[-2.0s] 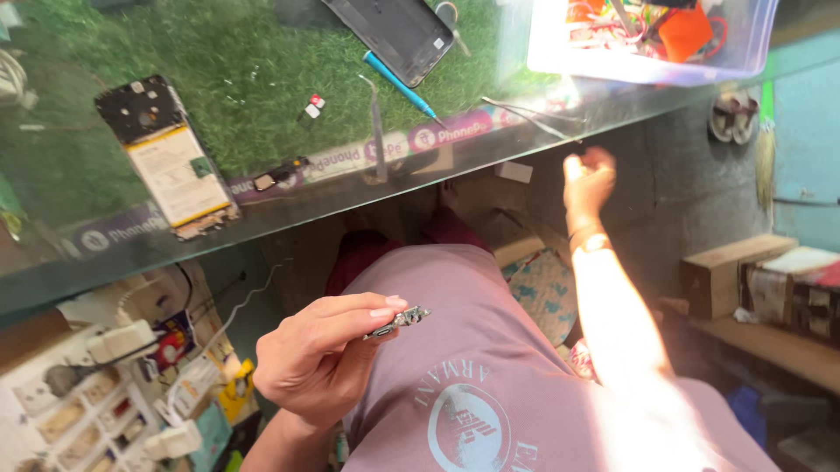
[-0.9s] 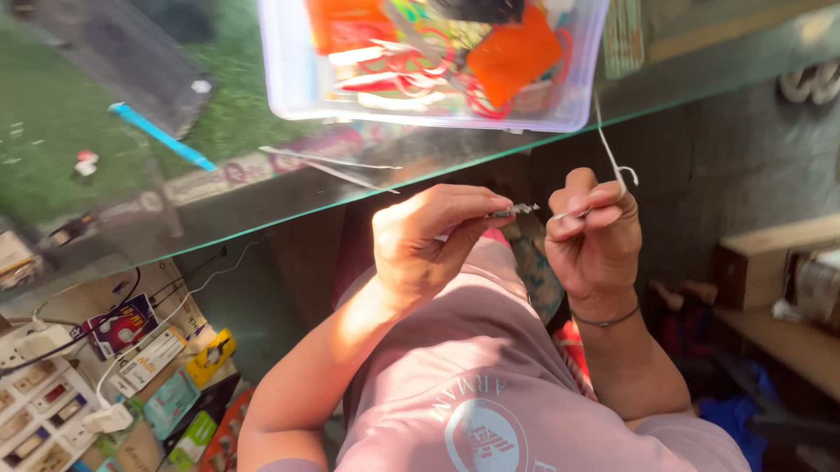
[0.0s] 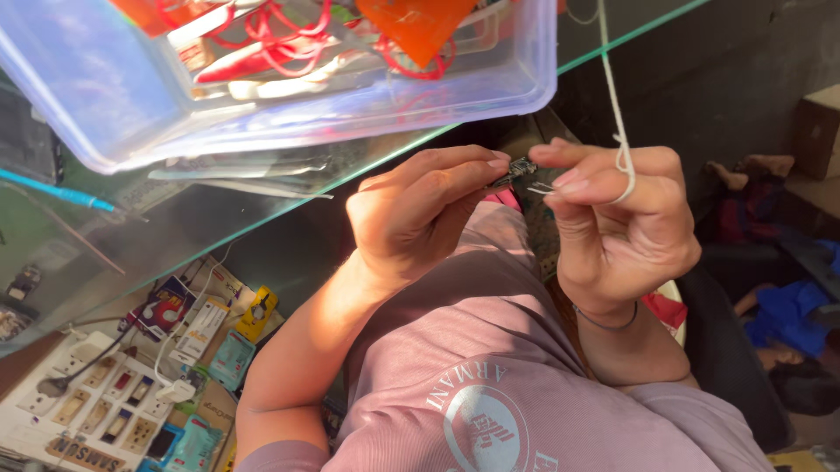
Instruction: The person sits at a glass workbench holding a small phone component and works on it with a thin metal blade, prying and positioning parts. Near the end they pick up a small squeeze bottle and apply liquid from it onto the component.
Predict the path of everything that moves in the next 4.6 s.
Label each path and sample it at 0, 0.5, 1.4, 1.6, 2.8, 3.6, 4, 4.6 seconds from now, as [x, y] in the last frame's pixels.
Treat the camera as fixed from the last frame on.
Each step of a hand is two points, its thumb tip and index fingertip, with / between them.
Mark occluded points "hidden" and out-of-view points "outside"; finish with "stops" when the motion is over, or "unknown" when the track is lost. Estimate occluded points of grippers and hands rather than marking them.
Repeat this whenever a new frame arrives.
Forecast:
small phone circuit board: [513, 170] [541, 172] [533, 175] [543, 174] [550, 180] [547, 178] [548, 171] [553, 172]
white cable with bare wire ends: [618, 125] [635, 139] [613, 133] [615, 136] [625, 136] [613, 134] [625, 128] [622, 133]
left hand: [495, 176]/[497, 162] [524, 177]/[526, 160] [524, 182]/[528, 167] [519, 185]/[533, 169] [522, 190]/[534, 174] [521, 188]/[535, 170] [522, 180]/[532, 165] [528, 184]/[539, 168]
right hand: [558, 187]/[585, 179] [568, 181]/[598, 178] [547, 196]/[576, 191] [551, 187]/[582, 189] [564, 194]/[595, 199] [553, 198]/[582, 203] [570, 197]/[598, 199] [560, 195]/[592, 203]

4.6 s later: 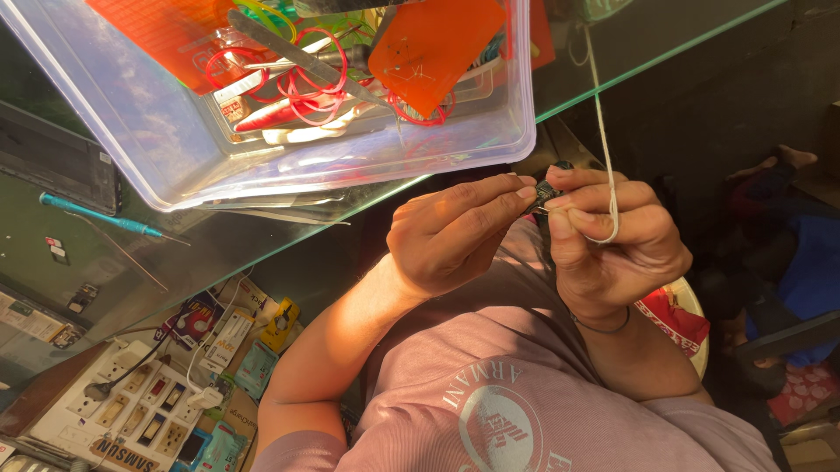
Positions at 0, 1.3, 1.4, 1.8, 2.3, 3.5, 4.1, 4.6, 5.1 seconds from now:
white cable with bare wire ends: [606, 155] [604, 154] [604, 153] [610, 147] [611, 141] [609, 142] [588, 140] [588, 141] [604, 143]
right hand: [553, 212]/[582, 218] [553, 211]/[577, 218] [556, 205]/[579, 213] [567, 211]/[592, 216] [563, 208]/[589, 211] [562, 204]/[587, 211] [558, 203]/[585, 208] [562, 196]/[589, 209] [555, 207]/[580, 210]

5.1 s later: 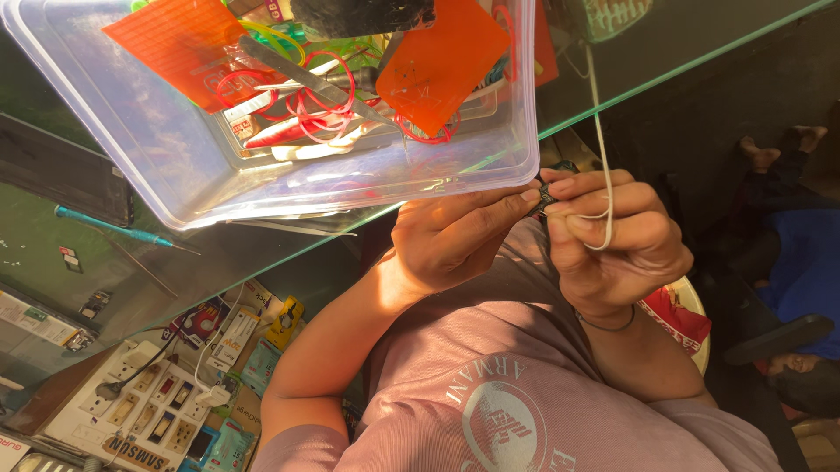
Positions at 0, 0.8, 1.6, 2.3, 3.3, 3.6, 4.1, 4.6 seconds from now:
small phone circuit board: [545, 195] [479, 290] [350, 377] [282, 422] [383, 448] [399, 435] stops
white cable with bare wire ends: [604, 160] [614, 126] hidden hidden hidden hidden hidden hidden
left hand: [523, 204]/[533, 191] [445, 279]/[446, 285] outside [294, 416]/[271, 424] [395, 440]/[375, 453] [412, 435]/[388, 444] stops
right hand: [554, 223]/[580, 225] [575, 148]/[592, 134] [424, 189]/[430, 156] [417, 181]/[411, 153] [383, 440]/[370, 434] [399, 425]/[393, 419] stops

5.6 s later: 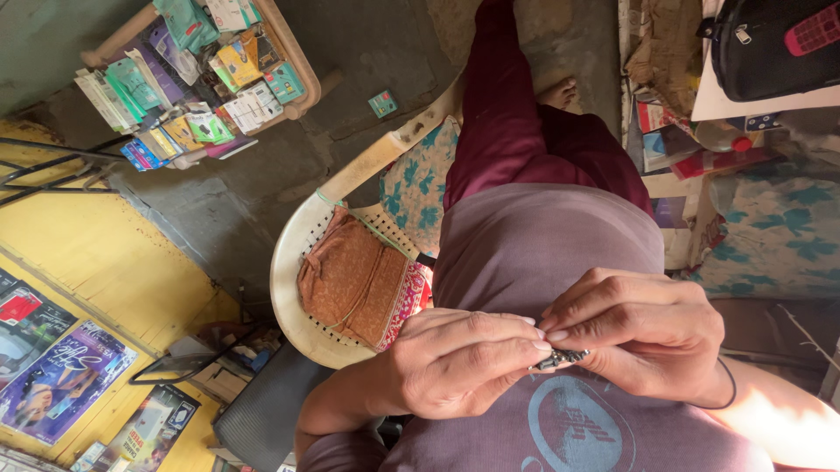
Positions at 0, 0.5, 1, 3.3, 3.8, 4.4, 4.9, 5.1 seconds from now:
small phone circuit board: [559, 358] [557, 365] [553, 365] [582, 355] [581, 356] [573, 357] [576, 360] [568, 362]
curved metal tweezers: hidden hidden hidden hidden outside [744, 411] [734, 402] [714, 369]
left hand: [540, 361]/[537, 343] [538, 367]/[534, 356] [537, 366]/[530, 353] [553, 351]/[557, 336] [548, 357]/[554, 342] stops
right hand: [562, 350]/[562, 334] [551, 355]/[557, 337] [548, 355]/[552, 341] outside [681, 438]/[714, 422] [680, 409]/[693, 389] [646, 395]/[681, 385] [647, 384]/[674, 372]

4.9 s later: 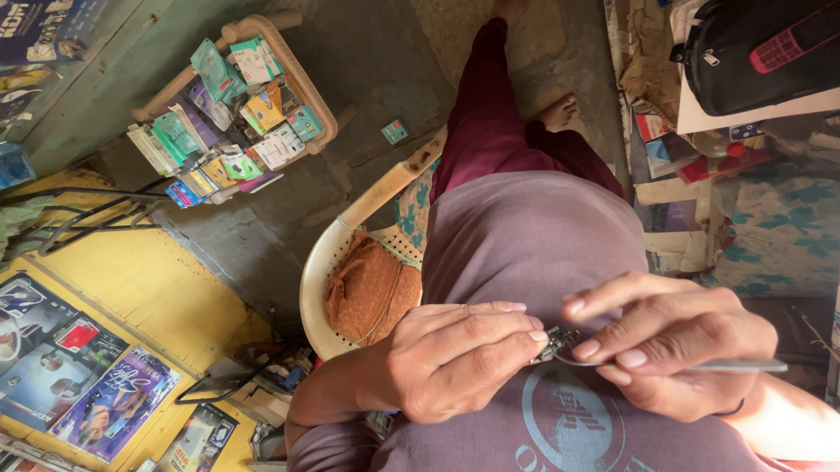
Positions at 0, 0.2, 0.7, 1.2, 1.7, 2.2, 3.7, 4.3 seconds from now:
curved metal tweezers: [672, 366] [665, 345] [649, 328] [655, 331] [660, 344] [634, 324] [652, 334] [733, 295]
right hand: [612, 367]/[633, 356] [618, 361]/[634, 349] [624, 349]/[641, 332] [623, 350]/[640, 336] [620, 357]/[633, 349] [620, 354]/[635, 333] [636, 365]/[647, 343] [762, 318]/[724, 305]

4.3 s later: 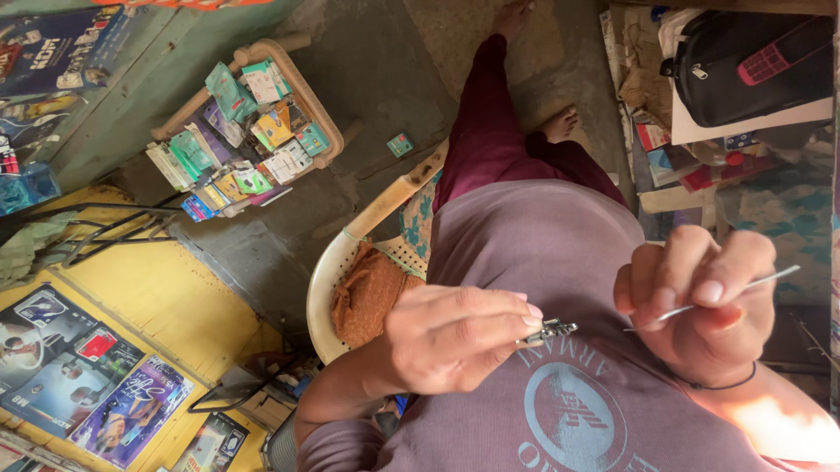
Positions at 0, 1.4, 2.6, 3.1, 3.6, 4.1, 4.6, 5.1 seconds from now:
small phone circuit board: [547, 333] [512, 317] [505, 336] stops
curved metal tweezers: [715, 296] [652, 274] [664, 383] [671, 386] [666, 393] [623, 329] [611, 316] [642, 342]
left hand: [528, 335]/[526, 320] [527, 315]/[526, 309] [522, 326]/[518, 325] [521, 325]/[518, 325] [518, 319]/[516, 323] [513, 321]/[513, 329] [516, 323]/[514, 328] [523, 331]/[521, 330]
right hand: [742, 318]/[707, 306] [631, 332]/[626, 308] [589, 374]/[627, 360] [592, 370]/[634, 356] [600, 380]/[632, 366] [594, 348]/[615, 332] [598, 342]/[615, 324] [609, 355]/[636, 344]

